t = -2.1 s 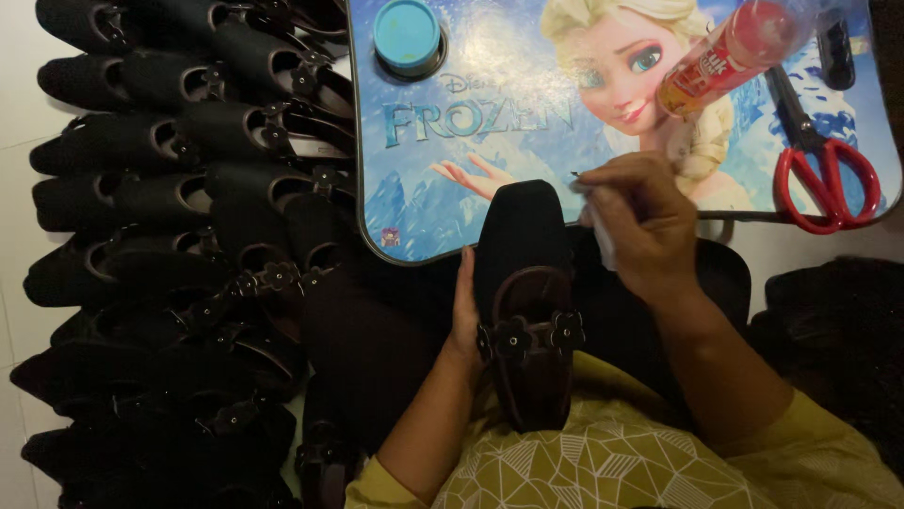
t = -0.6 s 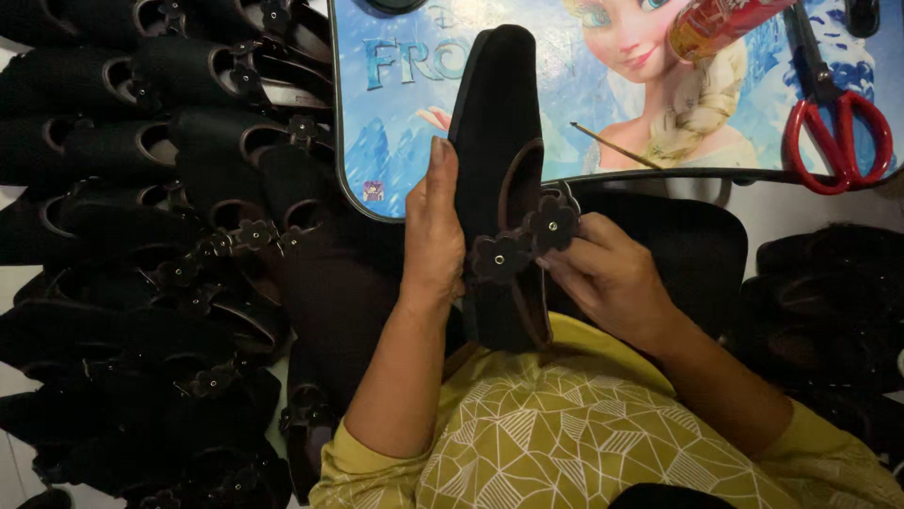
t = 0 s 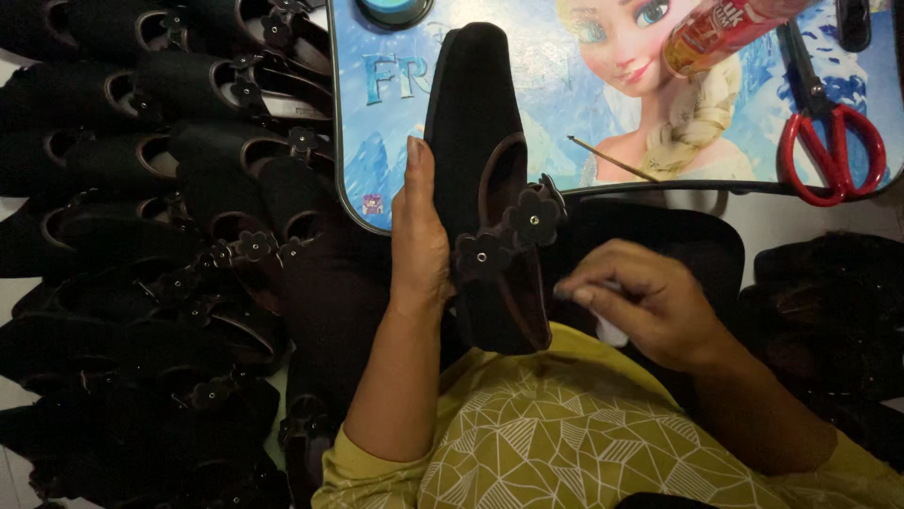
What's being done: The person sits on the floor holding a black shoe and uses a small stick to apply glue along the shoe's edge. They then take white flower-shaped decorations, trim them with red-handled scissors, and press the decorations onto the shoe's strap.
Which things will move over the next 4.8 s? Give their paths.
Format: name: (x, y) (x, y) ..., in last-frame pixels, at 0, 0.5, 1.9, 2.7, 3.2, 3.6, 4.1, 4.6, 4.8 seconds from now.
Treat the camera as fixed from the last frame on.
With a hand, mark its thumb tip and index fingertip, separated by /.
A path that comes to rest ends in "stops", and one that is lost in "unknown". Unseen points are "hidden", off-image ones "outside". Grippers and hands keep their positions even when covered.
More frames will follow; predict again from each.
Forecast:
black shoe with flower strap: (487, 191) (490, 193) (513, 189) (455, 176) (492, 184) (485, 158) (495, 188) (509, 192) (513, 191)
small white cloth: (605, 322) (549, 250) (564, 287) (633, 291) (597, 300) (632, 269) (608, 243) (555, 271) (615, 233)
left hand: (403, 158)/(425, 139) (418, 171)/(421, 141) (449, 135)/(480, 134) (337, 136)/(406, 100) (393, 168)/(476, 126) (430, 179)/(507, 161) (453, 203)/(534, 197) (469, 218)/(533, 225) (463, 215)/(534, 219)
right hand: (579, 297)/(569, 292) (542, 322)/(501, 274) (593, 285)/(578, 281) (619, 279)/(612, 268) (589, 257)/(602, 256) (682, 232)/(671, 229) (602, 224)/(611, 206) (523, 264)/(520, 251) (594, 213)/(608, 211)

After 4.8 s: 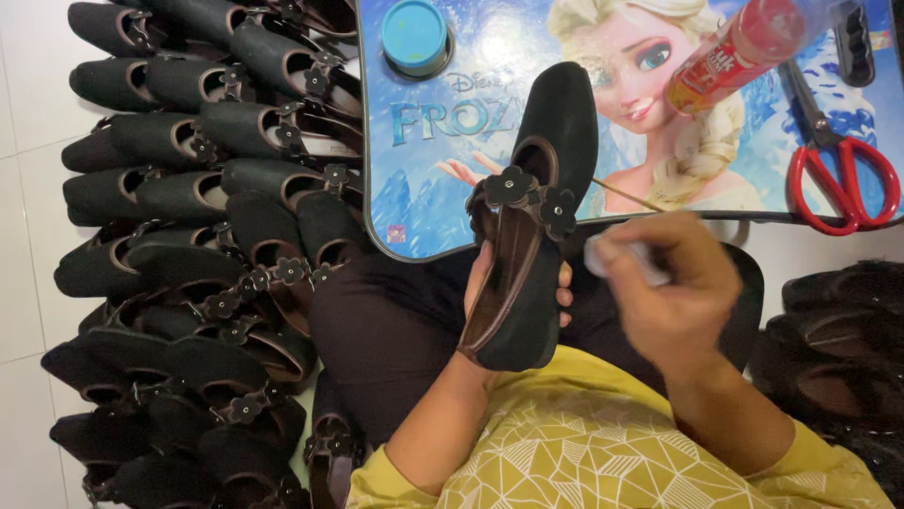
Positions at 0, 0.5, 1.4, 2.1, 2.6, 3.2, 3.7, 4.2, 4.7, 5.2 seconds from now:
black shoe with flower strap: (530, 219) (512, 223) (524, 218) (530, 221) (538, 224) (539, 222) (539, 225) (542, 248) (534, 251) (505, 235)
thin wooden glue stick: (629, 195) (607, 190) (553, 293) (569, 283) (567, 303) (609, 311) (619, 293) (617, 264) (603, 263) (640, 148)
small white cloth: (621, 260) (726, 150) stops
left hand: (482, 242)/(550, 246) (456, 235)/(526, 226) (472, 242)/(542, 240) (477, 243)/(551, 250) (482, 246)/(552, 245) (482, 244)/(558, 249) (478, 245)/(558, 258) (467, 259)/(549, 287) (464, 262)/(542, 286) (459, 262)/(476, 249)
right hand: (605, 241)/(619, 240) (604, 208)/(611, 191) (567, 301)/(561, 289) (584, 307)/(578, 288) (584, 314)/(569, 304) (652, 308)/(626, 312) (637, 313)/(636, 292) (619, 289)/(628, 270) (619, 272)/(606, 264) (631, 164)/(637, 153)

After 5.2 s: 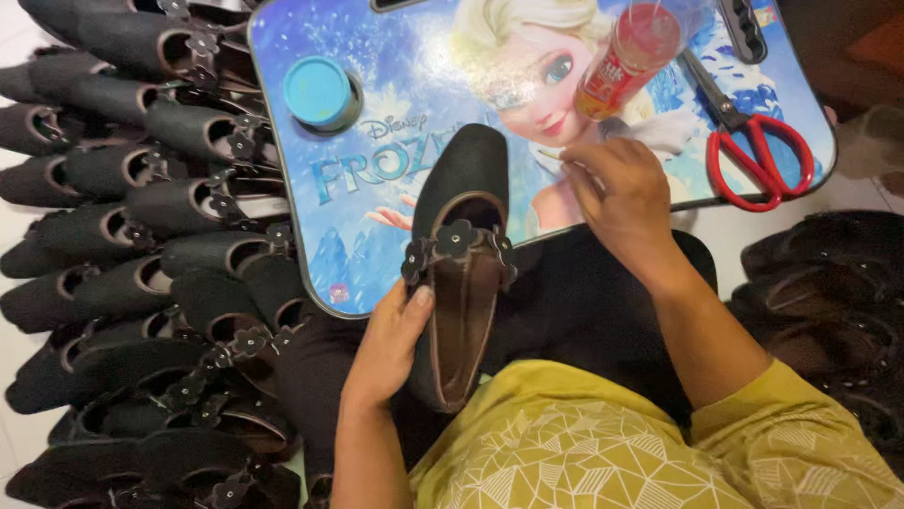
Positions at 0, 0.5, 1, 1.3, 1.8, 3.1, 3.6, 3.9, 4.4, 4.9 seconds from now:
black shoe with flower strap: (459, 262) (414, 246) (425, 227) (422, 228) (420, 225) (417, 233) stops
thin wooden glue stick: (565, 160) (572, 179) stops
small white cloth: (661, 136) (641, 142) (626, 149) (741, 127) outside (653, 119) (646, 127) (641, 124) (656, 116) (665, 130)
white flower decoration with black reverse: hidden hidden hidden hidden hidden hidden (447, 233) (474, 238) (481, 240) (485, 252)
white flower decoration with black reverse: hidden hidden hidden hidden hidden (80, 503) (445, 288) (467, 289) (473, 289) (470, 304)
left hand: (423, 294)/(440, 276) (361, 247)/(325, 226) (461, 269)/(414, 245) (475, 259)/(429, 257) (465, 255)/(425, 260) outside (319, 236)/(397, 130) (349, 230)/(438, 130) (358, 231)/(450, 133) (353, 245)/(455, 141)
right hand: (569, 167)/(572, 155) (624, 136)/(628, 128) (630, 130)/(634, 120) (759, 77)/(760, 72) outside (644, 101)/(648, 97) (651, 91)/(652, 87) (651, 93)/(651, 85) (672, 93)/(674, 67) (712, 93)/(693, 70)

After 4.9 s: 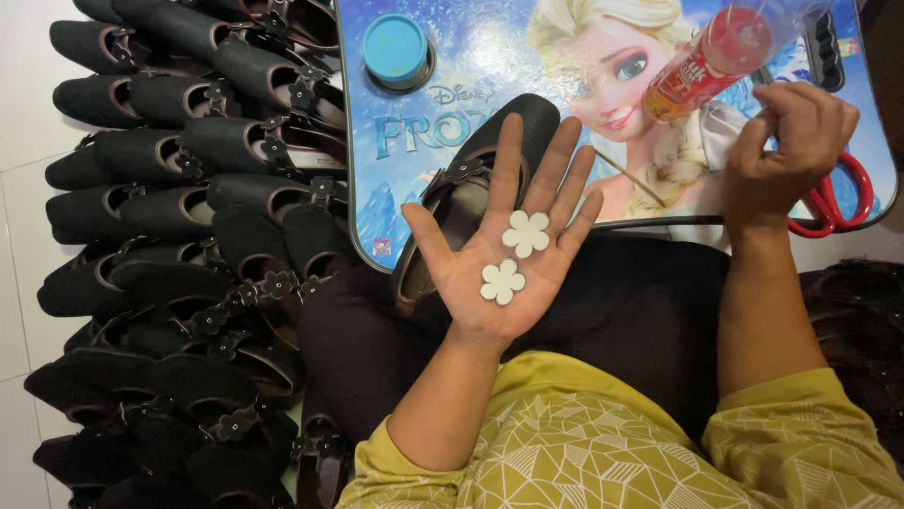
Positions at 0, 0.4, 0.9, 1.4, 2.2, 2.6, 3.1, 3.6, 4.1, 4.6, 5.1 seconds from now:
white flower decoration with black reverse: (525, 233) (529, 244) (540, 255) (550, 267) (545, 265) (547, 266) (544, 271) (541, 284) (542, 283) (548, 277) (539, 280)
white flower decoration with black reverse: (501, 281) (505, 289) (516, 298) (519, 300) (516, 298) (518, 299) (520, 299) (511, 300) (511, 298) (524, 294) (559, 275)
left hand: (399, 203)/(515, 120) (406, 213)/(523, 132) (420, 218)/(547, 147) (430, 218)/(549, 154) (429, 216)/(541, 150) (433, 217)/(546, 155) (438, 217)/(549, 160) (429, 215)/(543, 153) (427, 215)/(544, 151) (446, 213)/(548, 155) (444, 216)/(538, 158)
right hand: (771, 121)/(757, 95) (612, 257)/(632, 241) (554, 281)/(554, 257) (574, 264)/(573, 246) (589, 270)/(590, 249) (580, 264)/(575, 239) (560, 285)/(555, 247) (566, 321)/(575, 289) (577, 300)/(588, 275) (525, 328)/(536, 306) (588, 276)/(581, 285)

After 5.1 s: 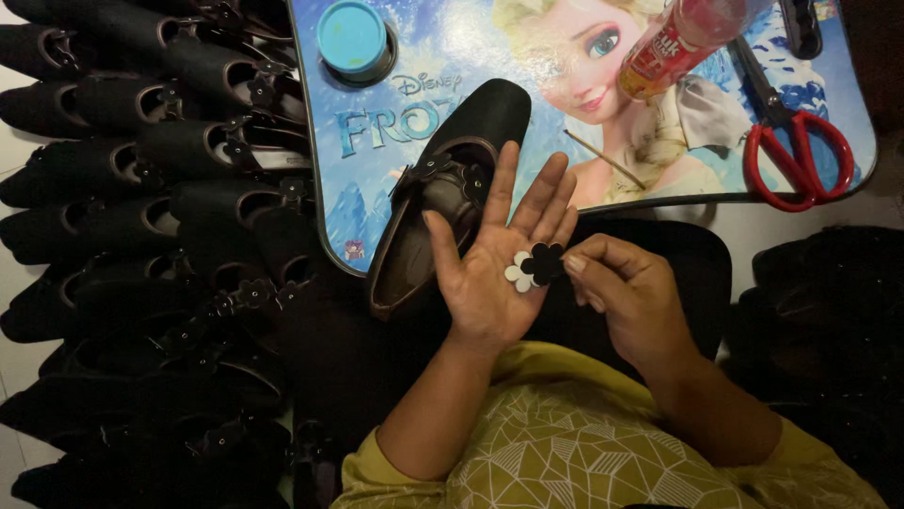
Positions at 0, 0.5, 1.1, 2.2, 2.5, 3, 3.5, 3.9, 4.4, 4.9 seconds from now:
white flower decoration with black reverse: (523, 271) (525, 274) hidden (541, 246) (539, 247) (528, 247) (518, 248) (519, 248) (542, 263) (523, 293)
white flower decoration with black reverse: (544, 263) (541, 258) (526, 273) (560, 242) (557, 243) (550, 242) (538, 244) (536, 241) (534, 245) (513, 276)
red-handled scissors: (781, 119) (781, 119) (781, 119) (781, 119) (781, 119) (781, 119) (767, 128) (794, 167) (761, 264) (561, 319)
left hand: (421, 213)/(515, 145) (421, 213)/(516, 148) (422, 215)/(519, 146) (541, 248)/(541, 220) (542, 250)/(539, 223) (530, 250)/(525, 223) (523, 252)/(518, 230) (524, 251)/(516, 221) (538, 253)/(533, 226) (515, 282)/(512, 265)
right hand: (573, 262)/(566, 272) (572, 262)/(566, 267) (552, 285)/(559, 249) (584, 248)/(577, 247) (579, 248)/(573, 245) (617, 226)/(612, 215) (755, 162)/(792, 137) (764, 197)/(821, 198) (732, 285)/(721, 262) (559, 358)/(541, 329)

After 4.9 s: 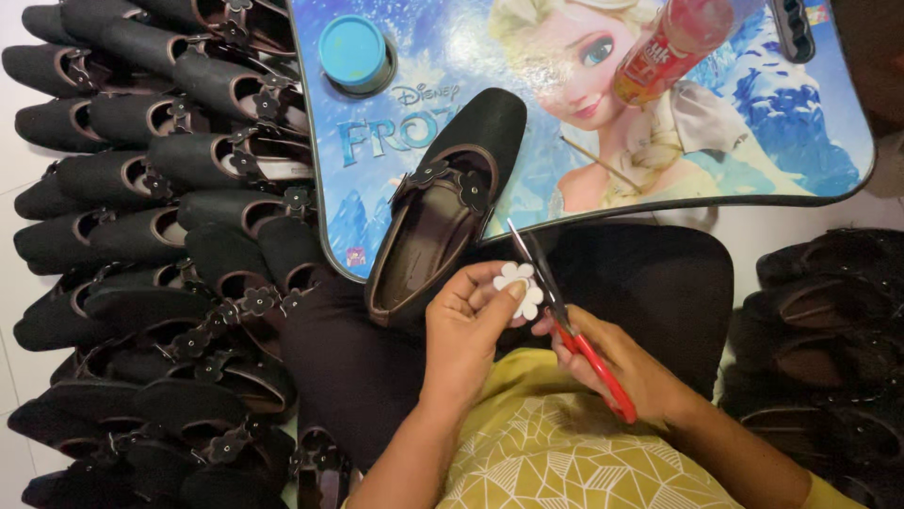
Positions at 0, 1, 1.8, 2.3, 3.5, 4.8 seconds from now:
red-handled scissors: (561, 322) (565, 333) (568, 335) (570, 334) (597, 305) (600, 332)
left hand: (516, 287)/(513, 270) (513, 296)/(513, 273) (512, 296)/(513, 274) (513, 296)/(515, 272) (526, 295)/(512, 257) (523, 288)/(510, 246)
right hand: (561, 363)/(544, 334) (565, 369)/(553, 356) (565, 366)/(560, 359) (571, 365)/(567, 366) (611, 350)/(565, 326) (589, 370)/(574, 343)

